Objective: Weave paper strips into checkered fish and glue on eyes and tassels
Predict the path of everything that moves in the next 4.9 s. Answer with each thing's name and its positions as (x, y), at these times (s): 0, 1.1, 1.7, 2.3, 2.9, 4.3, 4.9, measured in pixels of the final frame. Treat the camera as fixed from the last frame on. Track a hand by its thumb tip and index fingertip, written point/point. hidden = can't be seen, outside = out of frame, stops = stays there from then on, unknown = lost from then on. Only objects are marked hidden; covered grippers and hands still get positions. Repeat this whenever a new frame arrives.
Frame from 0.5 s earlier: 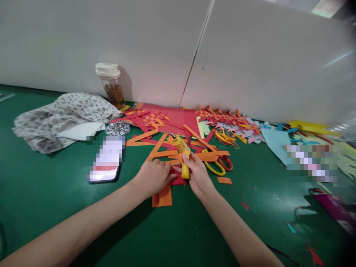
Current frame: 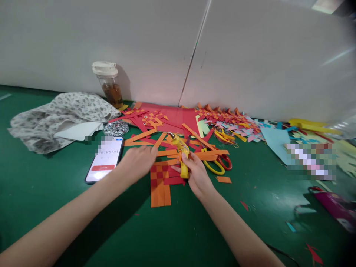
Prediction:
yellow hot glue gun: (183, 154) (184, 153) (190, 150) (213, 142) (220, 140) (217, 141) (215, 141)
unfinished red and orange paper weave: (161, 179) (162, 186) (175, 176) stops
left hand: (147, 154)/(149, 158) (162, 169)/(163, 172) (115, 107)/(110, 106) (156, 126)/(153, 116) (155, 125)/(156, 125) (165, 117)/(163, 113) (147, 99)/(146, 99)
right hand: (181, 153)/(184, 152) (182, 152)/(185, 152) (186, 152)/(192, 148) (209, 142)/(218, 137) (214, 141)/(226, 138) (211, 142)/(223, 138) (210, 141)/(222, 138)

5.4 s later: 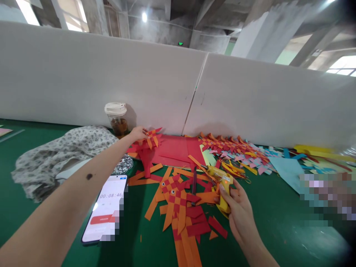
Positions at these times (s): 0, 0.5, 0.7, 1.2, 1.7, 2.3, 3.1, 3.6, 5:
yellow hot glue gun: (222, 182) (224, 184) (224, 185) (224, 185) (222, 182) (222, 181) (197, 200) (196, 202) (194, 202)
red and orange woven paper fish: hidden (166, 142) (166, 142) (166, 142) (165, 131) (175, 183) hidden outside outside
red and orange woven paper fish: (151, 136) (149, 117) (143, 109) (165, 184) stops
left hand: (150, 130)/(149, 129) (146, 114)/(145, 114) (150, 114)/(149, 115) (164, 165)/(166, 156) (159, 132)/(156, 130) (168, 170)/(162, 163) (158, 225)/(149, 217) (158, 227)/(145, 221) (156, 225)/(145, 222)
right hand: (219, 185)/(230, 176) (219, 186)/(229, 176) (219, 187)/(228, 177) (218, 187)/(227, 177) (220, 186)/(229, 178) (219, 189)/(234, 173) (199, 213)/(211, 184) stops

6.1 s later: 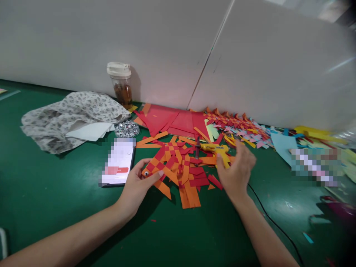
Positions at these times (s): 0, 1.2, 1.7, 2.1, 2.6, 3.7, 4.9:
red and orange woven paper fish: (156, 170) (158, 174) (158, 175) (169, 165) (169, 167) (165, 161) (174, 173)
red and orange woven paper fish: (184, 173) (188, 181) (215, 165) (195, 169) (188, 174) (190, 183) (195, 192)
left hand: (165, 170)/(158, 162) (169, 175)/(161, 171) (170, 176)/(168, 173) (179, 166)/(175, 163) (179, 168)/(172, 166) (171, 161)/(167, 160) (182, 180)/(177, 172)
right hand: (216, 155)/(229, 142) (193, 184)/(190, 176) (205, 166)/(207, 166) (201, 169)/(193, 163) (197, 173)/(182, 167) (190, 178)/(184, 175) (190, 185)/(191, 186)

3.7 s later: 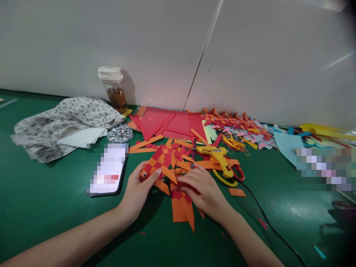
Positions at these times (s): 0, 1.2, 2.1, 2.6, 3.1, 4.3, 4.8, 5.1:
red and orange woven paper fish: (155, 167) (165, 181) (166, 183) (165, 185) (164, 182) (171, 169) (172, 170) (169, 173)
red and orange woven paper fish: (184, 190) (187, 200) (186, 202) (186, 202) (183, 200) (182, 198) (181, 199) (178, 201)
left hand: (161, 168)/(158, 165) (173, 188)/(168, 178) (173, 192)/(170, 178) (174, 192)/(171, 178) (174, 195)/(170, 177) (175, 191)/(169, 180) (174, 190)/(169, 180) (172, 187)/(167, 179)
right hand: (183, 184)/(177, 181) (182, 193)/(183, 194) (179, 194)/(180, 195) (179, 194)/(180, 196) (177, 191)/(184, 188) (182, 183)/(190, 176) (181, 184)/(191, 181) (179, 187)/(189, 186)

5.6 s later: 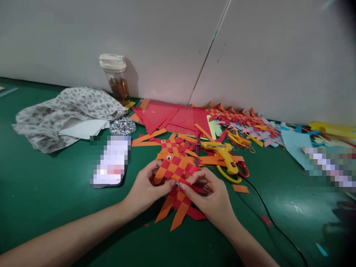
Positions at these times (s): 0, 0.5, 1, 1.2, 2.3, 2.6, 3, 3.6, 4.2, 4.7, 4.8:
yellow hot glue gun: (222, 150) (222, 150) (222, 150) (222, 150) (222, 150) (222, 150) (222, 150) (239, 144) (207, 155) (204, 156) (203, 157)
red and orange woven paper fish: (172, 169) (174, 170) (175, 168) (176, 168) (175, 165) (152, 137) (153, 143) (142, 145) stops
red and orange woven paper fish: (182, 198) (183, 199) (182, 196) (183, 196) (183, 193) (171, 164) (170, 163) (163, 157) stops
left hand: (176, 181)/(170, 172) (177, 180)/(169, 174) (178, 181)/(170, 171) (178, 181)/(171, 171) (179, 182)/(174, 182) (162, 158)/(153, 158) (165, 155)/(155, 157) (157, 154)/(151, 152) stops
right hand: (182, 184)/(191, 186) (182, 184)/(191, 187) (182, 181)/(192, 184) (182, 182)/(191, 186) (185, 179)/(196, 178) (208, 162)/(214, 163) (219, 158)/(228, 151) (228, 151)/(248, 140) (208, 165)/(216, 150) (208, 166)/(213, 152) (208, 166)/(213, 152)

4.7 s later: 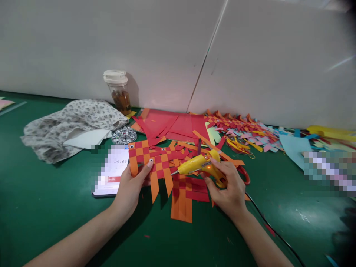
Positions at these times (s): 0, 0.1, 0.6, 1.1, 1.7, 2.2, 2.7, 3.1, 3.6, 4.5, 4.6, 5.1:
yellow hot glue gun: (202, 164) (202, 164) (202, 164) (203, 161) (218, 157) stops
red and orange woven paper fish: (140, 154) (140, 154) (140, 154) (137, 152) (111, 138) (125, 137) (127, 138) (157, 158) (162, 164) stops
red and orange woven paper fish: (161, 166) (161, 166) (161, 167) (159, 163) (137, 143) (146, 150) (147, 153) (166, 183) (168, 190) stops
red and orange woven paper fish: (170, 154) (170, 154) (170, 154) (170, 154) (170, 154) (167, 164) (170, 202) (237, 210) (182, 221) (177, 220) stops
unfinished red and orange paper weave: (182, 193) (182, 193) (182, 193) (182, 193) (182, 193) (182, 193) (182, 193) (215, 192) (212, 190) stops
left hand: (155, 162)/(150, 159) (154, 162)/(150, 158) (154, 161)/(150, 157) (152, 160)/(148, 156) (132, 144)/(127, 143) (138, 146)/(135, 147) (140, 148)/(134, 151) (161, 174)/(156, 173) (165, 180)/(161, 176) stops
right hand: (207, 173)/(210, 159) (207, 173)/(210, 159) (207, 173)/(210, 160) (205, 172)/(211, 156) (214, 161)/(223, 152) (174, 163)/(169, 159) (177, 217)/(168, 209) (231, 208)/(223, 203) (189, 242)/(179, 234) (170, 254)/(173, 233) (167, 266)/(174, 232) (174, 243)/(170, 226)

